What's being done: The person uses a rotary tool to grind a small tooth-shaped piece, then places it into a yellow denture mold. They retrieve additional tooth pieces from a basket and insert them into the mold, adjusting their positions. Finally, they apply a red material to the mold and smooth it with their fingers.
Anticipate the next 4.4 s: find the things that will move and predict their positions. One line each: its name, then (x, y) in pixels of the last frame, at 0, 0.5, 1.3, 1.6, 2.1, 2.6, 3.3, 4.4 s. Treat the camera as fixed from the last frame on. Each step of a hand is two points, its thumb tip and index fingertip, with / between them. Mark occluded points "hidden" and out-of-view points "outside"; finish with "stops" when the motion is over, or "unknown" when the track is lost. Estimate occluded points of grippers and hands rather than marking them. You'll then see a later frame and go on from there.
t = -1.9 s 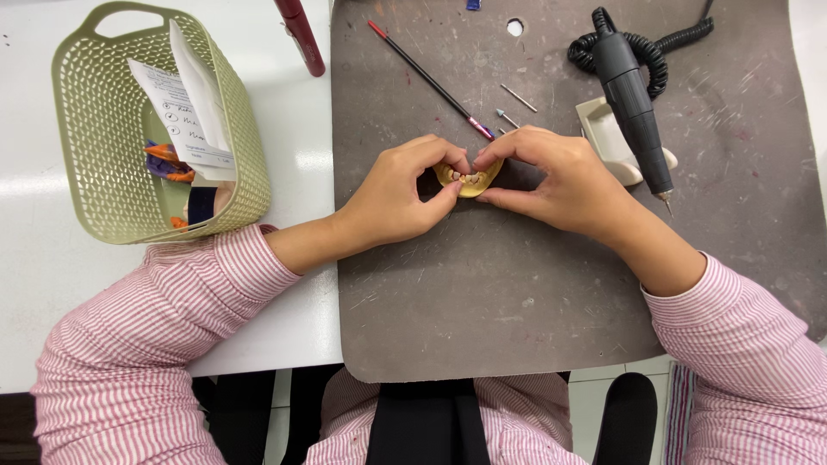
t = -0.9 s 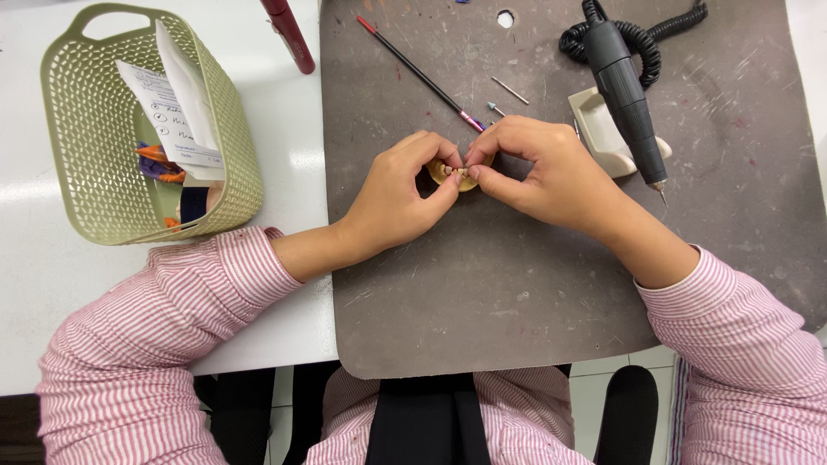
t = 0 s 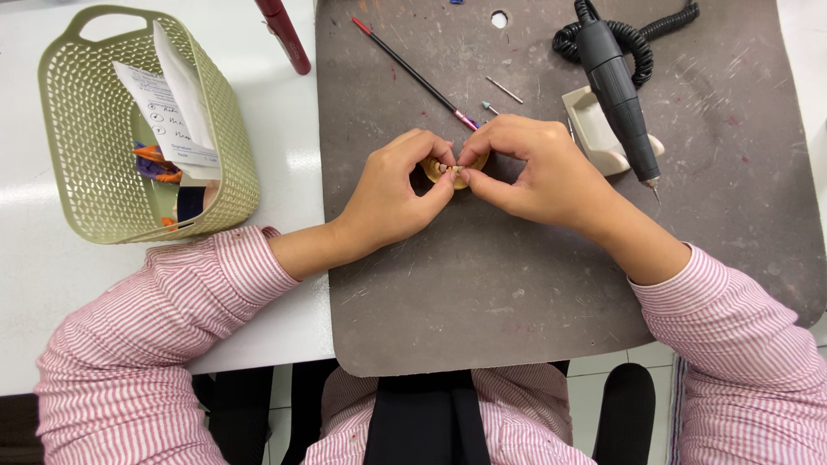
left hand: (451, 176)/(445, 167) (452, 179)/(444, 166) (453, 178)/(443, 163) (453, 178)/(447, 165) (447, 168)/(446, 161) (447, 168)/(450, 158) (457, 201)/(450, 140) (457, 197)/(454, 136)
right hand: (468, 176)/(469, 161) (468, 175)/(467, 162) (468, 181)/(470, 168) (472, 195)/(471, 169) (473, 188)/(469, 156) (474, 184)/(468, 145) (474, 187)/(473, 166) (467, 189)/(465, 169)

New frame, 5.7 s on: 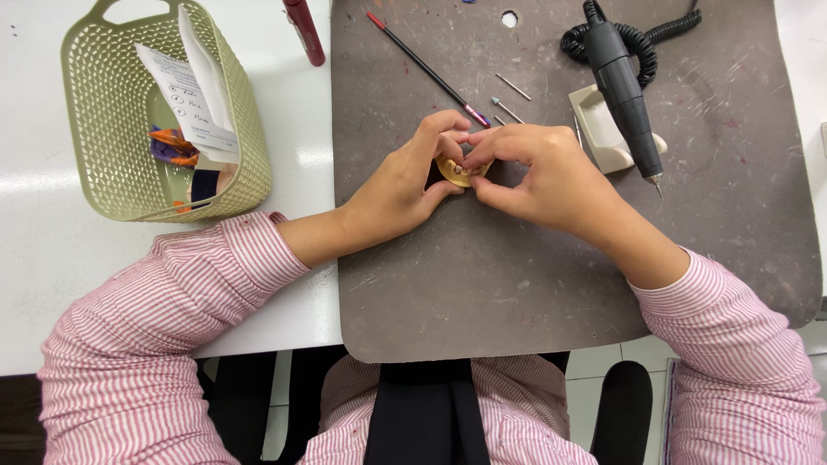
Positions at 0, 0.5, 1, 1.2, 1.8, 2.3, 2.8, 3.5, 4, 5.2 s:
small tooth piece: (461, 168) (462, 163) (464, 163) (464, 158) (466, 160) (458, 148) (458, 143) (462, 152) (460, 155) (456, 154)
left hand: (461, 187)/(463, 122) (462, 185)/(458, 150) (464, 187)/(457, 156) (465, 184)/(458, 152) (465, 167)/(459, 158) (458, 150)/(456, 144) (454, 145)/(454, 138) (462, 158)/(458, 149) (460, 162)/(458, 152) (456, 159)/(454, 135)
right hand: (476, 182)/(470, 161) (480, 166)/(477, 150) (481, 164)/(477, 152) (487, 158)/(477, 145) (480, 168)/(479, 153) (478, 177)/(474, 156) (477, 182)/(473, 149) (476, 176)/(484, 128) (476, 180)/(472, 140) (479, 174)/(475, 128)

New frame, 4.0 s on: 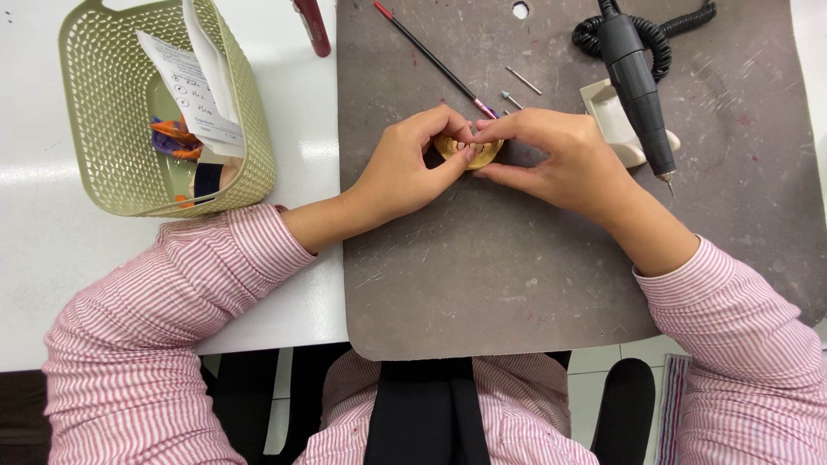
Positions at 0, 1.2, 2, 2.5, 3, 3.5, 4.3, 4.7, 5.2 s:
left hand: (469, 153)/(467, 142) (465, 150)/(464, 125) (459, 152)/(464, 103) (460, 149)/(463, 106) (452, 115)/(445, 110) (446, 153)/(432, 183) outside (468, 221)/(440, 227) (401, 137)/(397, 129)
right hand: (485, 171)/(483, 130) (487, 165)/(485, 118) (487, 157)/(496, 104) (490, 155)/(485, 114) (516, 129)/(509, 97) (622, 11)/outside outside outside outside

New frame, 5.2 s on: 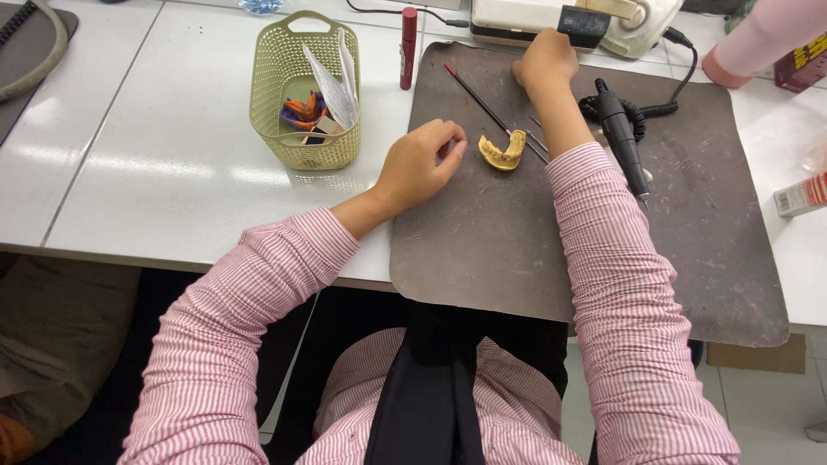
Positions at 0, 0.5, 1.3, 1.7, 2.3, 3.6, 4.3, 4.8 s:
small red and blue sheet: hidden hidden (519, 123) (516, 143) (506, 145) stops
left hand: (459, 148)/(456, 145) (482, 172)/(486, 158) (483, 181)/(481, 162) (492, 177)/(488, 159) (494, 163)/(486, 158) stops
right hand: (512, 65)/(532, 58) (507, 70)/(530, 61) (530, 125)/(524, 117) (521, 155)/(520, 147) (509, 157)/(510, 150) stops

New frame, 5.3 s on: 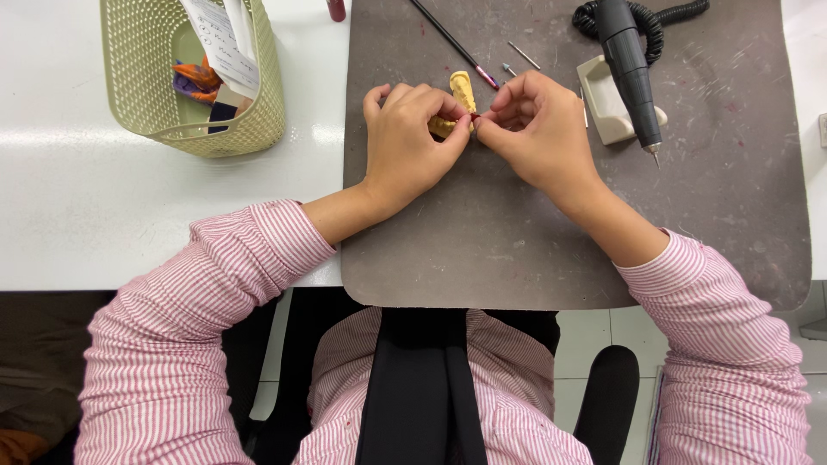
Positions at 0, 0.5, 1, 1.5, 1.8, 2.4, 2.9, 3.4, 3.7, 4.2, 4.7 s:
small red and blue sheet: (474, 118) (491, 106) (478, 111) (473, 109) (471, 110) (469, 111) (468, 113) (470, 114) (470, 116) (473, 122) (478, 104)
right hand: (481, 121)/(498, 108) (496, 111)/(516, 103) (485, 113)/(502, 110) (482, 113)/(495, 109) (482, 112)/(483, 107) (481, 112)/(479, 104) (478, 114)/(478, 106) (475, 118)/(476, 107) (476, 118)/(478, 108) (481, 125)/(483, 116) (490, 105)/(488, 96)

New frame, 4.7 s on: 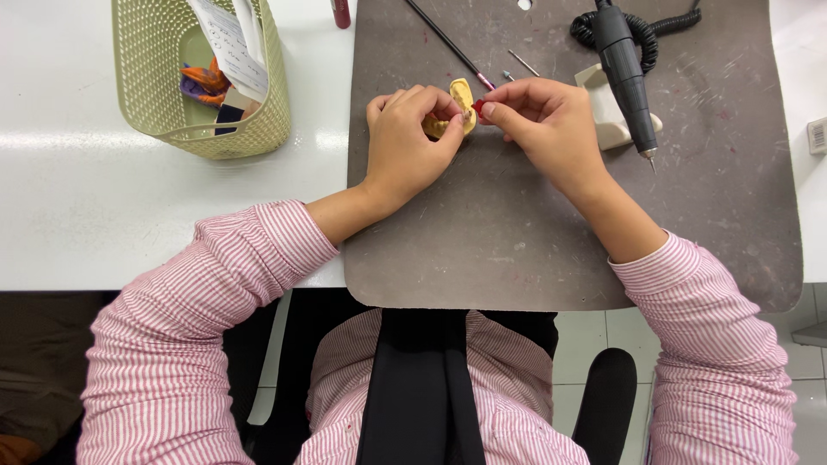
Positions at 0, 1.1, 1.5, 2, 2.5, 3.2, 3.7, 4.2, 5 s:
small tooth piece: (464, 115) (427, 92) (430, 93) (434, 95) (438, 97) (468, 115) (467, 121) stops
small red and blue sheet: (479, 107) (487, 103) (497, 94) (499, 96) (487, 103) (477, 113) (474, 117) stops
left hand: (459, 121)/(451, 121) (418, 90)/(425, 88) (409, 105)/(405, 105) (409, 105)/(403, 104) (431, 106)/(427, 99) (461, 122)/(457, 115) (461, 127)/(455, 123) stops
right hand: (491, 108)/(489, 100) (497, 103)/(494, 96) (504, 100)/(499, 85) (510, 97)/(507, 92) (499, 109)/(497, 95) (491, 119)/(493, 108) (486, 123)/(488, 113) (482, 124)/(485, 115) (478, 123)/(481, 115)

